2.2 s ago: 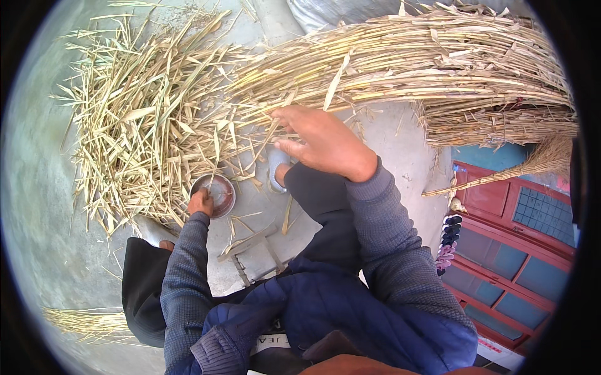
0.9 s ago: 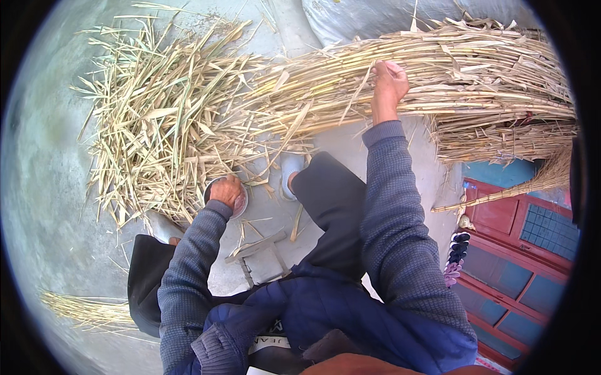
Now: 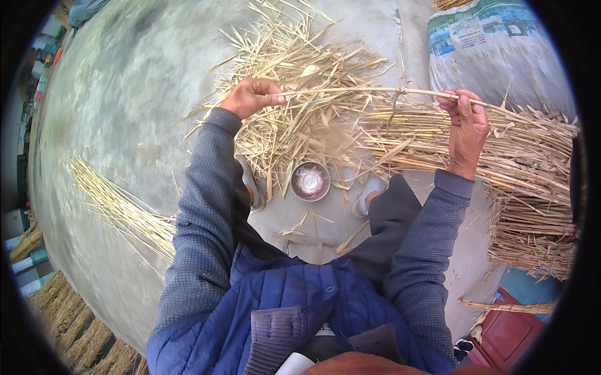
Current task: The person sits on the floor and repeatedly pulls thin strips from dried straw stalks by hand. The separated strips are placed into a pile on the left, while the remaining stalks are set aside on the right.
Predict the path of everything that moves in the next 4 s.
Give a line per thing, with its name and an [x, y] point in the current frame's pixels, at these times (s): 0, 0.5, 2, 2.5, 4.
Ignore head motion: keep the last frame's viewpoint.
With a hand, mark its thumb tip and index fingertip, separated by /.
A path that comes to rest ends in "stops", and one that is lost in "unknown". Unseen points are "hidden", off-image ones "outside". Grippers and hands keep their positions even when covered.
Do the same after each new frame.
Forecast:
long dried straw stalk: [423, 92] [421, 88] [421, 80] [413, 83] [411, 85]
left hand: [283, 101]/[281, 99] [210, 63]/[212, 69] [223, 70]/[221, 72] [312, 86]/[305, 71] [307, 88]/[304, 74]
right hand: [463, 96]/[457, 89] [459, 92]/[454, 87] [453, 77]/[445, 83] [382, 74]/[378, 78] [368, 77]/[367, 76]

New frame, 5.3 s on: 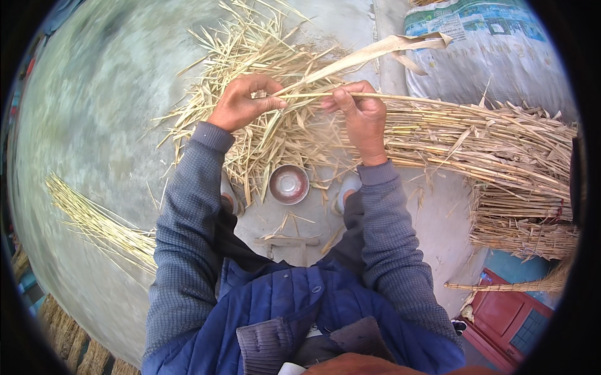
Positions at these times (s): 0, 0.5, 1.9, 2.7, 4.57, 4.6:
long dried straw stalk: [376, 96] [370, 93] [376, 90] [371, 90] [351, 86] [340, 87]
dried leaf with a curled tip: [366, 53] [146, 123] hidden hidden hidden hidden
left hand: [287, 107]/[278, 93] [232, 72]/[230, 76] [284, 96]/[277, 89] [291, 93]/[288, 90] [287, 93]/[280, 87] [298, 93]/[292, 85]
right hand: [336, 90]/[337, 93] [337, 86]/[336, 91] [345, 82]/[343, 83] [341, 79]/[340, 89] [337, 82]/[337, 83] [330, 84]/[331, 85]

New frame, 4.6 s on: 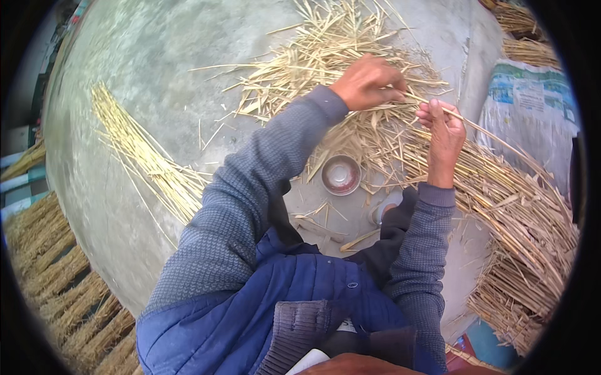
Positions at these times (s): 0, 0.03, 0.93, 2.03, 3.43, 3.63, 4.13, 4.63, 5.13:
long dried straw stalk: [446, 111] [437, 107] [452, 114] [458, 125] [463, 119] [459, 119] [451, 118] [442, 110] [448, 109]
broad pale dried leaf: hidden hidden hidden hidden [477, 116] [475, 121] [456, 57] hidden hidden
left hand: [387, 91]/[383, 82] [399, 95]/[395, 85] [411, 104]/[408, 90] [368, 33]/[364, 33] [406, 105]/[401, 97] [408, 100]/[403, 95] [399, 66]/[396, 63] [396, 96]/[392, 88] [371, 93]/[366, 83]
right hand: [436, 102]/[433, 102] [430, 101]/[428, 101] [442, 111]/[440, 104] [438, 114]/[436, 116] [441, 108]/[435, 102] [440, 108]/[429, 102] [439, 107]/[432, 106] [416, 100]/[412, 98] [450, 108]/[446, 108]

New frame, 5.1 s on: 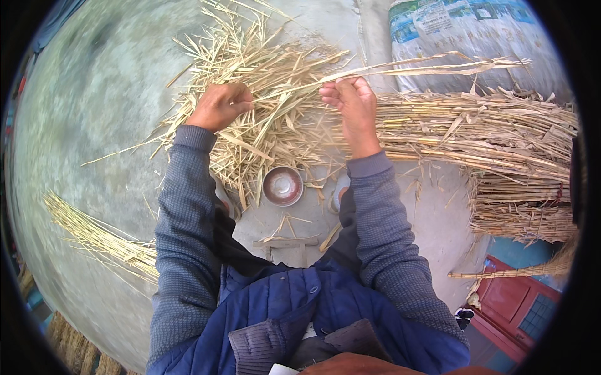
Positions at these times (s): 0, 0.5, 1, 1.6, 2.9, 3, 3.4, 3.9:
long dried straw stalk: [338, 80] [335, 86] [323, 86] [324, 81] [315, 87] [314, 87] [313, 87] [131, 154]
thin straw sheath strip: [385, 65] [344, 39] hidden hidden hidden hidden hidden hidden
dried straw top sheath: hidden hidden hidden hidden [443, 80] [442, 80] [443, 75] [372, 30]
left hand: [258, 106]/[251, 98] [278, 76]/[276, 76] [290, 94]/[283, 89] [256, 96]/[251, 97] [269, 102]/[264, 100] [270, 102]/[263, 100] [272, 103]/[265, 101] [230, 118]/[225, 115]
right hand: [340, 78]/[337, 80] [326, 85]/[324, 84] [311, 85]/[307, 87] [331, 81]/[327, 78] [317, 85]/[324, 81] [317, 86]/[324, 80] [316, 86]/[324, 82] [328, 97]/[328, 90]

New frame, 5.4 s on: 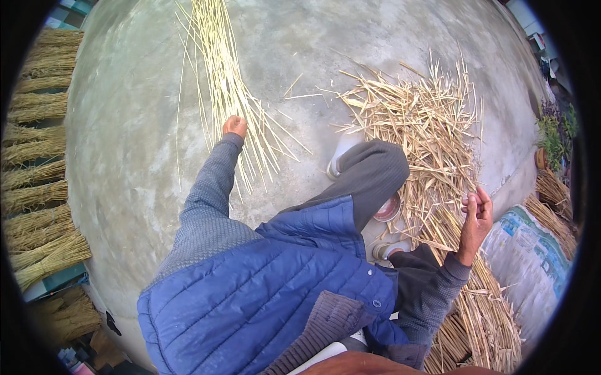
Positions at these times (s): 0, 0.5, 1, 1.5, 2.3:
left hand: [242, 119]/[241, 122] [231, 133]/[229, 132] [221, 133]/[219, 132] [225, 147]/[223, 147] [231, 166]/[227, 166]
right hand: [472, 198]/[478, 189] [482, 249]/[485, 246] [477, 236]/[481, 232] [476, 234]/[480, 230] [473, 236]/[476, 232]

